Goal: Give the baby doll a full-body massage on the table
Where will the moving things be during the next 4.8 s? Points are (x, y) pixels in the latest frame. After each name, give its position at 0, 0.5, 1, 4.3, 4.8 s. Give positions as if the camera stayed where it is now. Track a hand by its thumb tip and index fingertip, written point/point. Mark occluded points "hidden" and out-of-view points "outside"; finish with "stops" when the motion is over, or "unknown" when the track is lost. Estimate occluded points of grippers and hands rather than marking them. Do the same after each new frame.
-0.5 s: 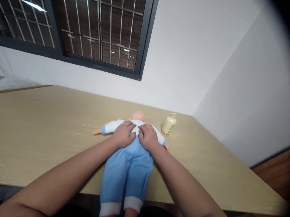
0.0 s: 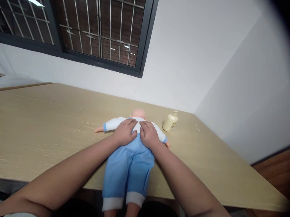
baby doll in blue and white outfit: (133, 146) (133, 147) (134, 146) hidden (163, 183)

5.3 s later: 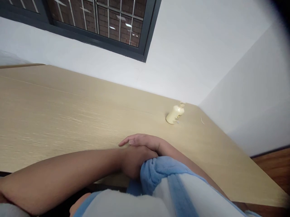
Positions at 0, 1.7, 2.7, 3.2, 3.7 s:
left hand: (151, 179)/(164, 172) (157, 179)/(165, 178) unknown
right hand: (128, 144)/(123, 146) (128, 141)/(127, 146) (128, 142)/(129, 148) stops

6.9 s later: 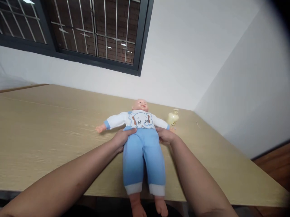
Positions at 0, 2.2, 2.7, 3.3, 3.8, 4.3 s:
baby doll in blue and white outfit: (143, 142) (137, 152) (137, 151) stops
left hand: (138, 129)/(138, 128) (141, 114)/(138, 111) (137, 115)/(137, 112) stops

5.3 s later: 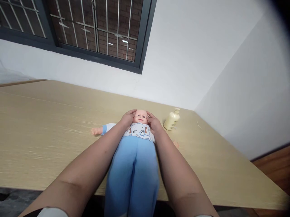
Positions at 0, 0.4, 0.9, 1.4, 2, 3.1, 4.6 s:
left hand: (137, 115)/(138, 111) (141, 115)/(138, 111) (137, 114)/(138, 111) (141, 114)/(139, 110) (138, 115)/(137, 110) (141, 122)/(138, 110) (139, 121)/(141, 113)
right hand: (145, 117)/(146, 112) (143, 116)/(146, 112) (145, 117)/(146, 112) (143, 115)/(145, 112) (145, 117)/(146, 112) (141, 123)/(145, 111) (145, 121)/(145, 112)

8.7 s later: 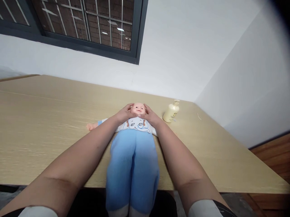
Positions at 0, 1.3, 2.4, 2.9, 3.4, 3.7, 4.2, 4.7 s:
left hand: (138, 115)/(135, 105) (138, 115)/(135, 106) (169, 91)/(170, 97) (169, 90)/(171, 96) (140, 85)/(149, 90) (124, 82)/(135, 86) (130, 84)/(141, 89) (122, 82)/(134, 86)
right hand: (140, 116)/(144, 104) (139, 116)/(145, 104) (179, 105)/(176, 98) (178, 105)/(176, 98) (138, 102)/(137, 89) (128, 110)/(126, 98) (130, 111)/(130, 94) (120, 122)/(123, 96)

